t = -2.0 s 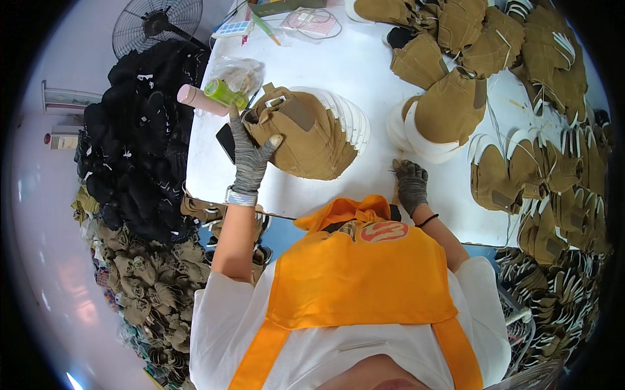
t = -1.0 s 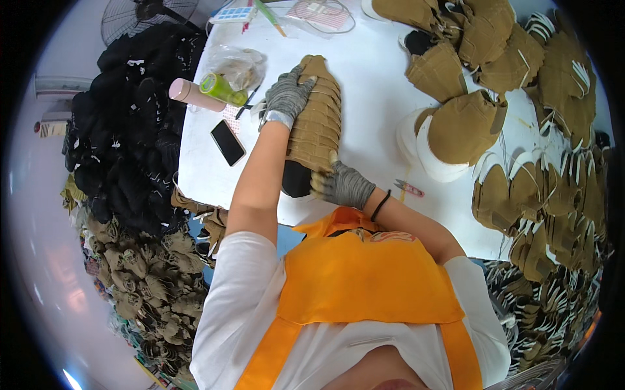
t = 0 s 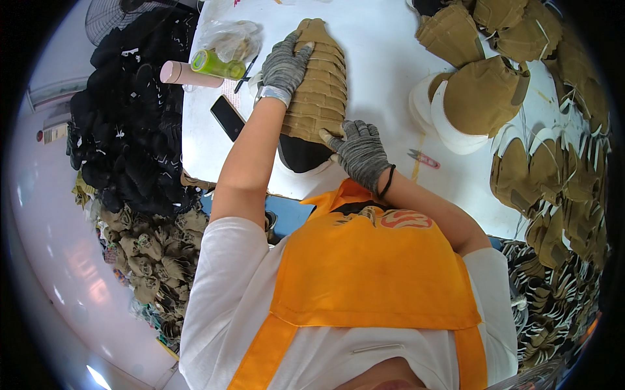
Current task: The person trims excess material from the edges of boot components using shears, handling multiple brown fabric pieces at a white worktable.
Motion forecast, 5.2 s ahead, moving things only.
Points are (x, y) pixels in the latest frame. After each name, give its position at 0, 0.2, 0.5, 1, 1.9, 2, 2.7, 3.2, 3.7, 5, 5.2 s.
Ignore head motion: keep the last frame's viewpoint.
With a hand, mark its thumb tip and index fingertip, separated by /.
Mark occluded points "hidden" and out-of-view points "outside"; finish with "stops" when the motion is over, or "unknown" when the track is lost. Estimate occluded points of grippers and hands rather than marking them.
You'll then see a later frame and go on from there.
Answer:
long nested stack of brown boot uppers with black lining: (314, 95) (314, 94) (312, 95) (311, 93) (314, 95) (316, 95) (296, 89) stops
pink thread snips: (424, 159) (424, 159) (424, 159) (424, 159) (424, 159) (423, 159) (419, 159) (540, 112) hidden (540, 126) (529, 151)
short stack of brown boot uppers with white toes: (471, 101) (471, 101) (471, 101) (471, 101) (471, 101) (471, 101) (471, 101) (483, 106) (477, 111) (547, 121) (527, 186)
right hand: (336, 156)/(327, 134) (336, 155)/(327, 133) (335, 154)/(327, 135) (327, 117)/(338, 82) (325, 40)/(332, 38) (310, 50)/(313, 45) (422, 162)/(422, 154) (533, 106)/(528, 102) (489, 157)/(487, 150) (528, 116)/(522, 115) (515, 137)/(511, 147)

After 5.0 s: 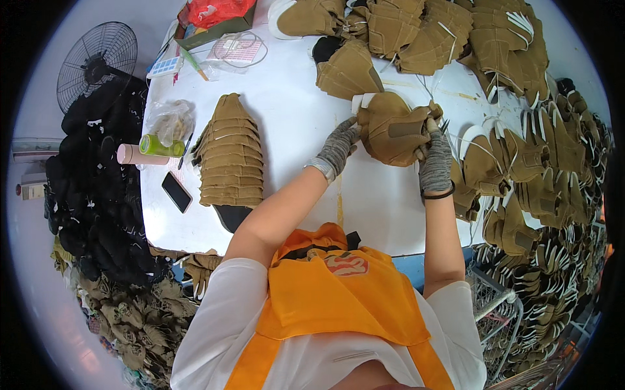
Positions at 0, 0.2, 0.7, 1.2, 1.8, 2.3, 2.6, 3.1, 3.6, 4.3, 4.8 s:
pink thread snips: (442, 130) (436, 161) (426, 172) (408, 193) (372, 270) (293, 346) (260, 389) (358, 284) (304, 294) (333, 302) (323, 336)
short stack of brown boot uppers with white toes: (391, 130) (374, 203) stops
brown boot upper with white toe: (394, 127) (393, 138) (426, 108) (299, 156) (226, 185) (225, 167) (264, 163) (278, 153) (267, 184) (272, 152) (266, 161)
left hand: (360, 128)/(359, 123) (367, 143)/(366, 146) (346, 146)/(365, 124) (226, 164)/(263, 142) (209, 234)/(226, 168) (195, 201)/(226, 153) (217, 180)/(250, 154) (216, 181)/(247, 154) (211, 195)/(249, 157) (228, 164)/(239, 136) (221, 157)/(239, 132)
right hand: (430, 125)/(425, 127) (421, 151)/(420, 162) (500, 163)/(489, 157) (403, 153)/(380, 128) (349, 189)/(339, 177) (312, 223)/(303, 213) (292, 227)/(285, 196) (316, 208)/(330, 157) (303, 163)/(293, 158) (337, 183)/(326, 177) (306, 198)/(327, 176)

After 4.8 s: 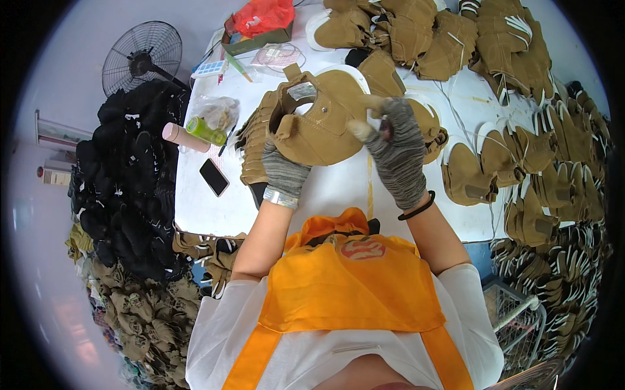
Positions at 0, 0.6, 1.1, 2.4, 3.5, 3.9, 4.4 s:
pink thread snips: (382, 127) (383, 106) hidden (375, 174) (417, 145) stops
brown boot upper with white toe: (317, 115) (324, 125) (317, 115) (345, 156) (357, 129) (348, 126) (349, 131)
left hand: (275, 120)/(292, 103) (270, 131)/(294, 112) (279, 128)/(295, 109) (323, 167)/(326, 164) (316, 128)/(320, 128) (324, 119)/(321, 118) (322, 116)/(325, 123)
right hand: (352, 127)/(367, 115) (365, 104)/(372, 92) (381, 110)/(385, 105) (369, 173)/(369, 171) (400, 140)/(396, 137) (396, 143)/(389, 139) (398, 143)/(391, 139)

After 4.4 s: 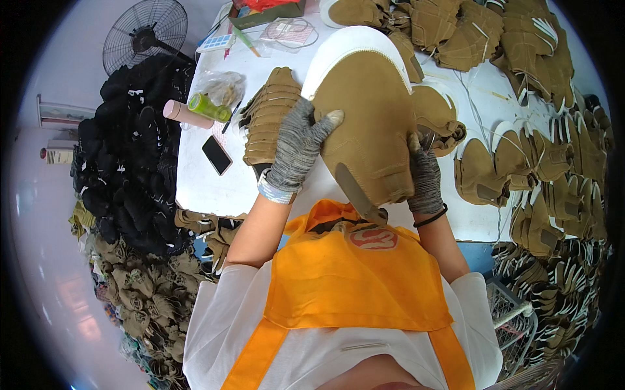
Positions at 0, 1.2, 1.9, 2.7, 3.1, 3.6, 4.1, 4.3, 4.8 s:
pink thread snips: (428, 142) hidden (479, 102) (440, 138) (435, 147) (451, 155) (433, 175) (404, 163) (408, 159)
brown boot upper with white toe: (361, 122) (360, 153) (367, 175) stops
brown boot upper with white toe: (436, 114) (437, 117) (413, 118) (376, 118) (362, 113) (326, 98) (316, 90) stops
left hand: (332, 103)/(334, 109) (353, 173)/(356, 156) (360, 87)/(396, 91) (297, 126)/(345, 106) (289, 120)/(335, 105) (275, 127)/(303, 102) (303, 152)/(298, 111) (300, 153)/(301, 112) (293, 156)/(294, 111)
right hand: (412, 136)/(405, 131) (441, 142)/(449, 134) (463, 96)/(444, 87) (419, 141)/(402, 131) (404, 155)/(394, 135) (442, 158)/(417, 154) (433, 184)/(429, 162) (409, 175)/(411, 163) (413, 176)/(416, 161)

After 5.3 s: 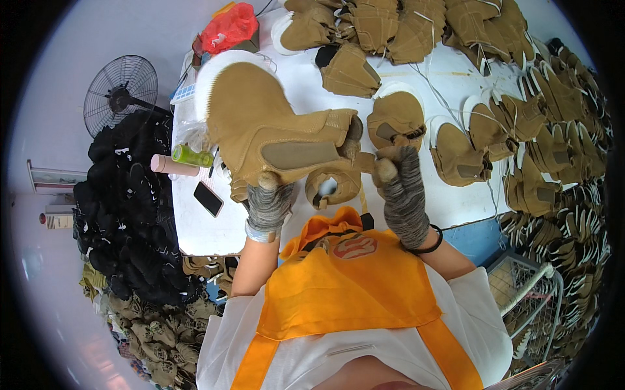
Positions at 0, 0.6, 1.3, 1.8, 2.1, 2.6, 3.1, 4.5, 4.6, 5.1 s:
pink thread snips: (377, 160) (377, 131) (415, 103) (404, 118) (399, 126) (393, 129) (388, 137) hidden hidden (365, 175)
brown boot upper with white toe: (270, 129) (312, 145) (326, 143) (332, 137) (324, 125) (304, 131) (301, 138) (345, 170) (345, 172) (343, 163)
left hand: (258, 180)/(266, 143) (268, 159)/(297, 142) (294, 165)/(314, 138) (318, 181)/(324, 145) (278, 171)/(298, 136) (266, 169)/(286, 141) (264, 176)/(284, 149) (317, 185)/(316, 186) (316, 186)/(313, 185) (355, 193)/(350, 178)
right hand: (382, 166)/(378, 156) (360, 152)/(360, 135) (393, 109)/(391, 114) (379, 157)/(366, 157) (386, 129)/(376, 125) (372, 132)/(364, 129) (367, 139)/(356, 136) (370, 176)/(372, 175) (370, 177)/(375, 177) (354, 180)/(350, 175)

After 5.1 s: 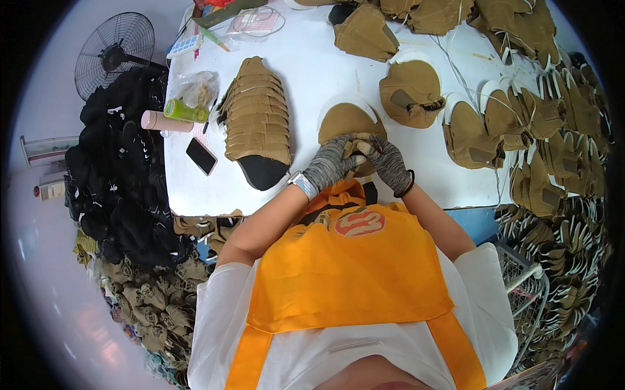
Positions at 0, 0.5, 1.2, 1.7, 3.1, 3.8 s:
pink thread snips: (374, 142) (380, 147) (383, 203) (394, 194) (373, 204) (370, 203)
left hand: (361, 160)/(357, 144) (360, 163)/(352, 139) (358, 260)/(356, 246) (351, 230)/(347, 212) (352, 210)/(348, 206) (350, 210)/(349, 203)
right hand: (362, 147)/(358, 141) (364, 149)/(364, 141) (367, 211)/(374, 215) (379, 202)/(370, 189) (368, 209)/(371, 203) (370, 207)/(369, 202)

